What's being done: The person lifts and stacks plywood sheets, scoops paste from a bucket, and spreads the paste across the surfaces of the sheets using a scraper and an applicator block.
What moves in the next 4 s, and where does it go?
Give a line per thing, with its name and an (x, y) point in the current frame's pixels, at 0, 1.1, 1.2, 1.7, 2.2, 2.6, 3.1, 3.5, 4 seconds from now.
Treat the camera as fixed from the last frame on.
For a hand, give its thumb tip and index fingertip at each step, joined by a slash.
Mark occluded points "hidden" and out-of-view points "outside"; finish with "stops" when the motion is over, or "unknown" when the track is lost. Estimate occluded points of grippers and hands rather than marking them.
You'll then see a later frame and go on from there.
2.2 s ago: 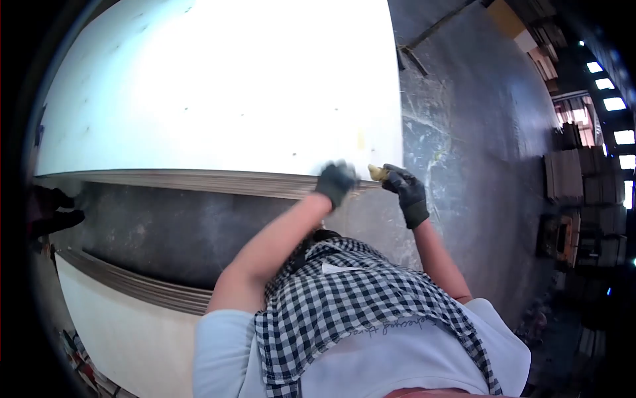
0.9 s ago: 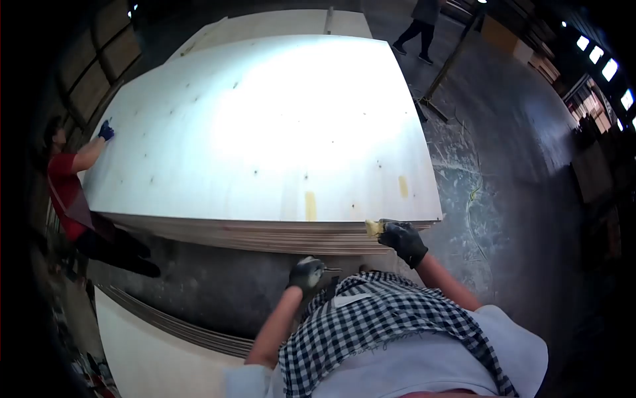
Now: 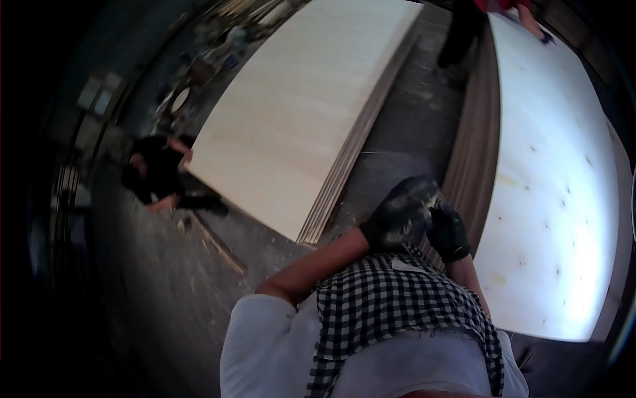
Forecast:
putty scraper with yellow paste: hidden (378, 195) (380, 191) (379, 210) (350, 261) (352, 273) (351, 276) (350, 276) (362, 276)
left hand: (419, 208)/(427, 185) (325, 285)/(332, 284) (336, 295)/(344, 296) (354, 288)/(359, 288) (343, 285)/(340, 285) (309, 271)/(307, 268) (304, 285)/(297, 279) (338, 304)/(341, 305) (320, 324)/(324, 323)
right hand: (433, 211)/(429, 201) (389, 207)/(385, 204) (392, 202)/(388, 199) (393, 215)/(389, 213) (360, 266)/(362, 261) (355, 277)/(359, 272) (353, 277)/(357, 272) (352, 278)/(356, 276) (376, 284)/(376, 279)

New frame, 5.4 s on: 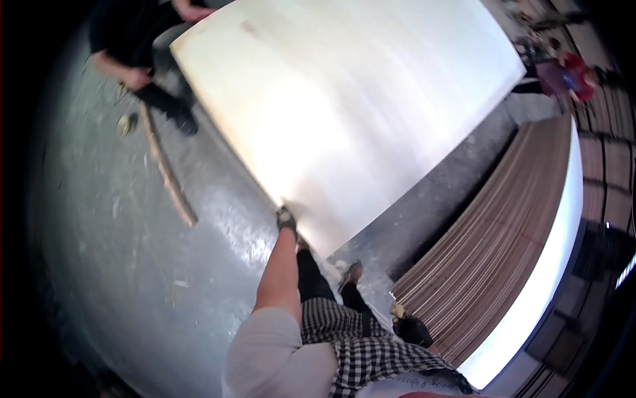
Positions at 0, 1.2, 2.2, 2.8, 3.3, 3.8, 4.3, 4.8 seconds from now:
putty scraper with yellow paste: (397, 311) hidden hidden hidden hidden hidden (456, 311) outside
large plywood sheet: (363, 90) (431, 135) (477, 140) (537, 240) (589, 282) hidden (556, 319) (543, 360)
left hand: (286, 207)/(290, 202) (363, 273)/(372, 277) (270, 217)/(286, 219) (315, 237)/(326, 233) unknown
right hand: (400, 320)/(395, 316) (430, 286)/(424, 280) (444, 363)/(446, 362) (457, 361)/(452, 356) (415, 312)/(414, 307) (438, 319)/(449, 307) (443, 333)/(443, 323) outside

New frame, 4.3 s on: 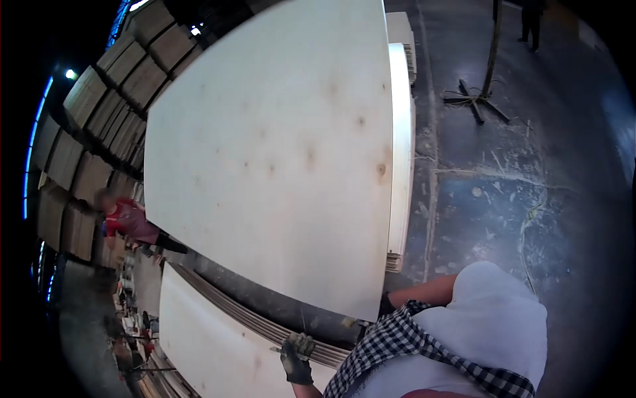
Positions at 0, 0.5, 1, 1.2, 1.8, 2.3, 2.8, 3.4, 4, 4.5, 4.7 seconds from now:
putty scraper with yellow paste: (351, 322) (423, 175) (364, 162) (363, 164) (366, 164) (303, 242) (244, 203) (216, 207) (226, 146) (245, 95) (225, 113)
thin metal knife: (281, 350) hidden hidden hidden (369, 296) (268, 350) (238, 295) (208, 207) (220, 204) (215, 150) (215, 149)
large plywood sheet: (263, 149) (299, 130) (294, 126) (292, 131) (286, 155) stops
left hand: (284, 342)/(295, 335) (337, 286)/(350, 284) (348, 281)/(360, 283) (358, 273)/(365, 279) (345, 287)/(353, 283) (271, 341)/(278, 342) (234, 298)/(240, 298) (205, 208)/(206, 207) (223, 196)/(224, 196) (213, 154)/(212, 152) (212, 153)/(212, 152)
right hand: (374, 313)/(370, 306) (433, 176)/(424, 180) (377, 163)/(372, 160) (375, 166)/(371, 163) (377, 160)/(370, 161) (306, 242)/(300, 238) (246, 197)/(247, 196) (218, 205)/(218, 203) (226, 143)/(228, 142) (244, 92)/(246, 91) (224, 110)/(225, 109)

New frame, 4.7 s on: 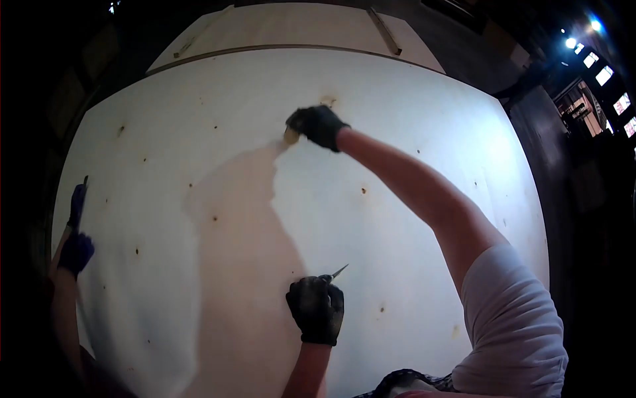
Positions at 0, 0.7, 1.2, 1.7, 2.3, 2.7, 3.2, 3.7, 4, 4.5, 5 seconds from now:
putty scraper with yellow paste: (292, 133) (460, 215) (443, 207) (432, 290) outside outside outside outside outside outside outside
thin metal knife: (337, 274) (342, 95) (410, 392) outside outside outside outside outside outside outside outside
left hand: (326, 286)/(327, 284) (332, 94)/(325, 96) outside/(404, 394) outside outside outside outside outside outside outside (512, 377)/(511, 370)
right hand: (296, 126)/(291, 123) (469, 213)/(461, 203) (454, 211)/(447, 198) (448, 283)/(434, 274) outside outside outside outside outside outside outside

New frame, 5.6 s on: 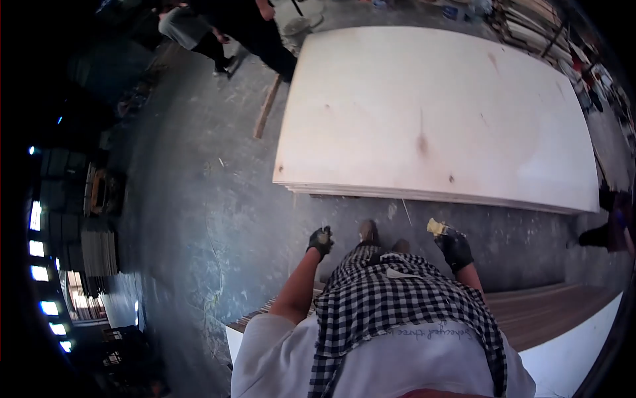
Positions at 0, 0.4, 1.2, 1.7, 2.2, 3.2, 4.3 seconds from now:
putty scraper with yellow paste: (436, 228) (448, 210) (438, 192) (474, 111) (484, 178) (367, 168) (270, 157)
thin metal knife: (327, 231) (344, 228) (426, 161) (446, 202) (469, 110) (352, 155) (240, 192)
left hand: (329, 226)/(332, 234) (342, 230)/(343, 232) (423, 164)/(423, 162) (446, 203)/(446, 203) (464, 110)/(464, 111) (357, 152)/(359, 148) (240, 193)/(241, 196)
right hand: (439, 239)/(441, 230) (449, 217)/(450, 213) (443, 194)/(442, 189) (476, 110)/(474, 110) (490, 182)/(488, 180) (383, 160)/(375, 164) (272, 154)/(272, 156)

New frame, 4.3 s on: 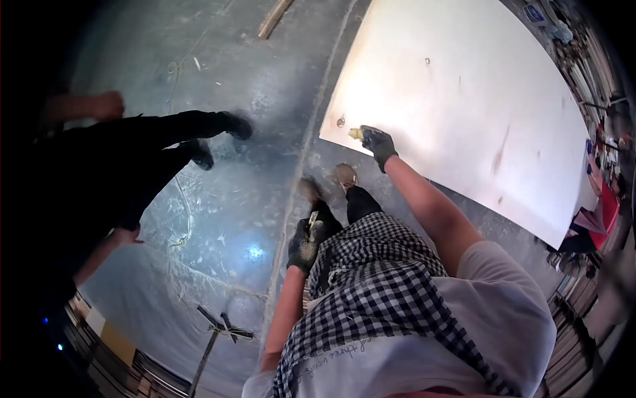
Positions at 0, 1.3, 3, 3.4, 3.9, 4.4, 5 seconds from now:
putty scraper with yellow paste: (357, 133) (312, 199) (375, 206) (326, 230) (306, 233) (299, 115) outside
thin metal knife: (313, 218) (284, 175) (336, 205) (393, 208) (247, 178) (219, 88) hidden
left hand: (318, 226)/(311, 221) (278, 171)/(276, 172) (329, 203)/(328, 200) (390, 203)/(387, 202) (248, 184)/(245, 178) (224, 86)/(234, 85) outside
right hand: (365, 131)/(360, 130) (324, 208)/(319, 200) (367, 212)/(373, 208) (327, 240)/(329, 233) (301, 244)/(310, 240) (315, 135)/(312, 128) outside

